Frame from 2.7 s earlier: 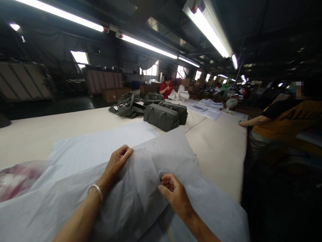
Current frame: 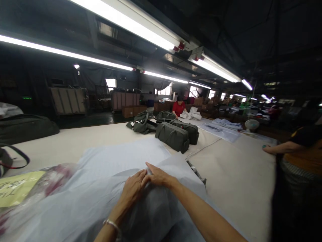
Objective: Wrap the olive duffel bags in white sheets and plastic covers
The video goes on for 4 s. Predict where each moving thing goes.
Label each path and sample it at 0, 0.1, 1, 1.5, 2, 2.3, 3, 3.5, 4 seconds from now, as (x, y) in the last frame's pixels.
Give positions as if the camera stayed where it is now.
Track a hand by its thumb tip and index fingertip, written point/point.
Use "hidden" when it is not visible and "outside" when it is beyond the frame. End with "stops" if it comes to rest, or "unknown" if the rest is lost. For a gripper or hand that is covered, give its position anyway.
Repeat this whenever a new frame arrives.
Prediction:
translucent white sheet wrapped around a duffel bag: (136, 205) (139, 204) (150, 195) (152, 194) (131, 200) (133, 197) (137, 184) (136, 188) (134, 192)
left hand: (146, 179)/(151, 175) (146, 180)/(150, 175) (146, 184)/(142, 172) (148, 184)/(144, 172) (148, 185)/(146, 175) (148, 186)/(147, 174) (150, 191)/(149, 173) (149, 190)/(148, 175) (149, 187)/(147, 175)
right hand: (146, 178)/(146, 164) (148, 176)/(148, 164) (198, 174)/(201, 179) (205, 175)/(207, 178) (205, 171)/(210, 174) (164, 161)/(164, 163) (154, 174)/(152, 169) (149, 157)/(146, 156) (154, 162)/(156, 166)

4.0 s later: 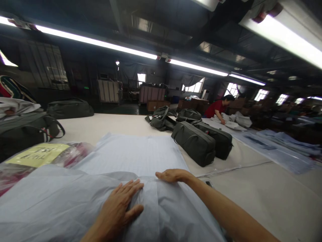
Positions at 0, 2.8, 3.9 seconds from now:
translucent white sheet wrapped around a duffel bag: (121, 205) (98, 220) (76, 208)
left hand: (140, 206)/(143, 186) (70, 184)/(64, 189) (76, 185)/(70, 192)

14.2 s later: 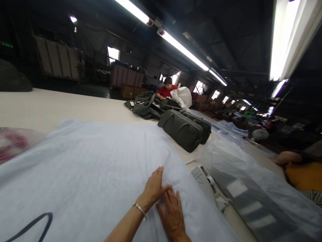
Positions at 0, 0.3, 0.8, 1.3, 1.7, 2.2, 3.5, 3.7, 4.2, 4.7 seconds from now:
thin white wrapping sheet: (108, 178) (111, 174) (112, 173) (114, 166) (112, 162) (111, 160) (112, 162) (113, 162) (112, 163) (114, 161)
left hand: (163, 183)/(161, 168) (154, 170)/(154, 163) (138, 157)/(137, 161) (139, 163)/(138, 160) (127, 166)/(127, 157) (127, 167)/(127, 157) (130, 163)/(134, 164) (130, 163)/(133, 164) (127, 164)/(132, 161) (129, 164)/(133, 158)
right hand: (159, 205)/(162, 188) (157, 205)/(161, 187) (161, 201)/(162, 187) (138, 156)/(140, 149) (139, 152)/(138, 151) (130, 143)/(130, 140) (125, 145)/(126, 140) (125, 143)/(125, 141) (126, 142)/(125, 140) (145, 159)/(146, 152)

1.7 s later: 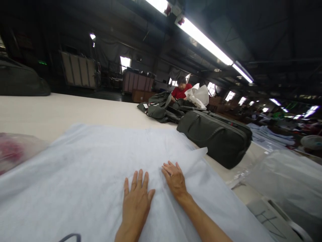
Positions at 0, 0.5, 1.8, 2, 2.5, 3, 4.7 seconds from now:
left hand: (148, 189)/(147, 174) (148, 190)/(147, 174) (153, 186)/(158, 187) (153, 186)/(158, 188) (149, 186)/(154, 180) (150, 186)/(155, 175) unknown
right hand: (163, 168)/(161, 165) (149, 153)/(149, 149) (143, 155)/(143, 149) (143, 153)/(143, 149) (144, 151)/(143, 149) (172, 179)/(171, 168) outside

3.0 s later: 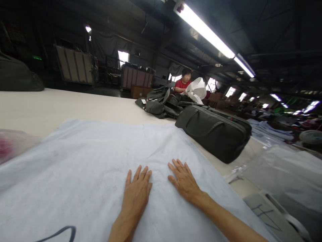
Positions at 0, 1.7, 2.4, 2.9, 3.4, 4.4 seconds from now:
thin white wrapping sheet: (126, 176) hidden hidden (118, 179) (118, 178) (121, 181)
right hand: (169, 175)/(168, 163) outside outside unknown

